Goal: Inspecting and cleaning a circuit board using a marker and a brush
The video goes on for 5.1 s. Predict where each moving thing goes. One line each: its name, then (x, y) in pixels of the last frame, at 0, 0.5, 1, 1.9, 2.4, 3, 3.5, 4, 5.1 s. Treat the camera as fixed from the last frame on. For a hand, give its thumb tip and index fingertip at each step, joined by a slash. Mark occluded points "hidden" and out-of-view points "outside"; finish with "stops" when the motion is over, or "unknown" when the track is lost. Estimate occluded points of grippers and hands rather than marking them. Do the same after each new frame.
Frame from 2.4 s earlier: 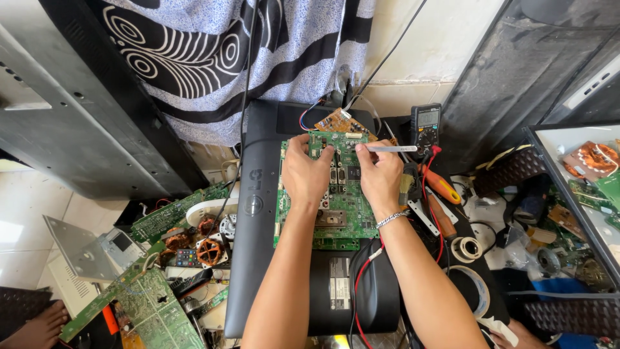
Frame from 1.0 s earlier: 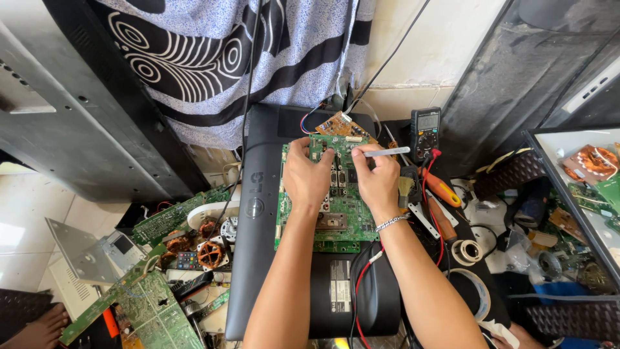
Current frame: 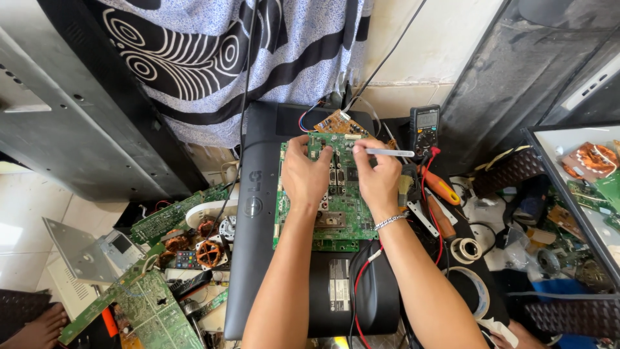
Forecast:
metal tweezers: (386, 152) (377, 158) (384, 158) (376, 175) (374, 161) (367, 160) (378, 154) (370, 132) (360, 128)
right hand: (355, 146)/(354, 144) (346, 152)/(345, 150) (359, 149)/(363, 147) (348, 153)/(347, 165) (358, 143)/(359, 139) (350, 148)/(352, 144) (372, 150)/(373, 142) (371, 152)/(370, 137) (368, 152)/(366, 136)

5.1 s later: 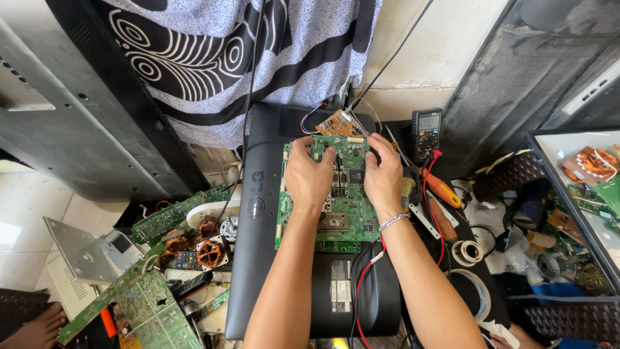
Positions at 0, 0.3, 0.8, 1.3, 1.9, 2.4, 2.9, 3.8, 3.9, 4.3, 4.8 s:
metal tweezers: (362, 130) (358, 130) (355, 133) (356, 133) (341, 127) stops
orange-handled paintbrush: (405, 199) (405, 199) (405, 199) (405, 200) (405, 201) (393, 168) (376, 153) (378, 175) (385, 163) (360, 167) (388, 154)
left hand: (329, 149)/(308, 140) (330, 150)/(308, 140) (329, 151)/(307, 140) (328, 155)/(312, 143) (329, 157)/(312, 144) (329, 156)/(312, 143) (327, 153)/(307, 141) (319, 144)/(303, 138) (319, 145)/(303, 139) (317, 143)/(306, 137) (312, 148)/(305, 137)
right hand: (370, 153)/(368, 138) (367, 155)/(366, 133) (371, 153)/(377, 130) (385, 148)/(384, 132) (419, 178)/(422, 177) (378, 179)/(388, 162) (382, 151)/(377, 142) (372, 163)/(369, 159) (381, 155)/(382, 147) (356, 167)/(352, 153) (389, 156)/(391, 143)

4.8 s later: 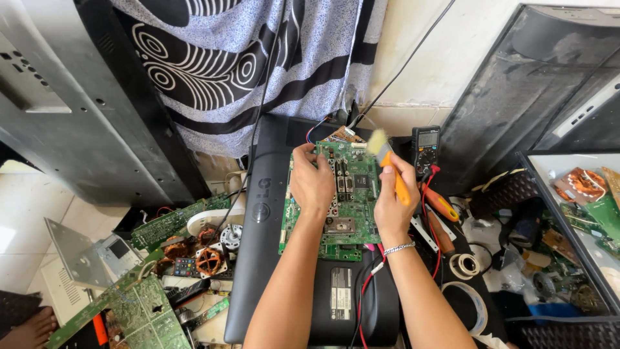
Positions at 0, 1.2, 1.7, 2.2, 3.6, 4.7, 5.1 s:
orange-handled paintbrush: (390, 166) (367, 177) (383, 188) (384, 190) (383, 186) (388, 185) (382, 184)
right hand: (391, 168)/(393, 156) (366, 181)/(360, 169) (391, 177)/(379, 182) (387, 179)/(377, 184) (363, 172)/(362, 167) (376, 168)/(374, 172) (366, 170)/(367, 167)

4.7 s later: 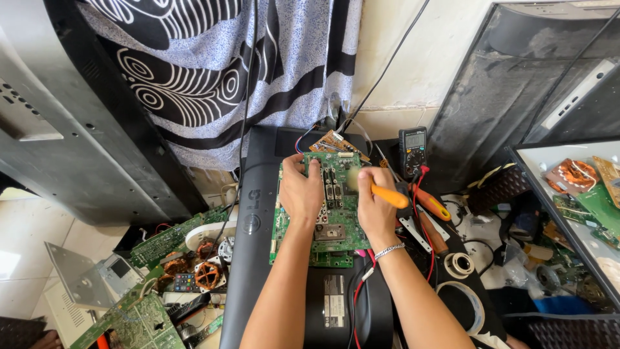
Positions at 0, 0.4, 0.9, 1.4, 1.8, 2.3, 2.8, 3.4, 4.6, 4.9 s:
orange-handled paintbrush: (374, 189) (369, 188) (369, 197) (377, 196) (366, 194) (357, 188) (361, 186) (363, 190) (362, 191) (375, 183)
right hand: (363, 172)/(361, 176) (353, 175)/(354, 172) (346, 182)/(344, 182) (359, 181)/(356, 185) (350, 177)/(352, 171) (342, 181)/(343, 168) (349, 176)/(349, 163) (346, 181)/(346, 168) (348, 182)/(345, 164) (362, 173)/(364, 162)

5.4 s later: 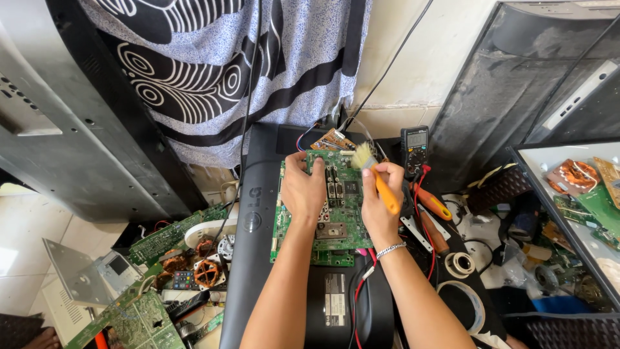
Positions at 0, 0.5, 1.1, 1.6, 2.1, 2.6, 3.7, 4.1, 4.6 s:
orange-handled paintbrush: (377, 177) (356, 170) (338, 171) (338, 169) (344, 172) (343, 178) (353, 170) (358, 176) (365, 173)
right hand: (369, 173)/(378, 169) (358, 178)/(350, 156) (344, 184)/(338, 166) (347, 183)/(339, 166) (350, 183)/(342, 170) (349, 185)/(344, 175) (362, 175)/(354, 169) (374, 176)/(360, 172) (378, 176)/(367, 174)

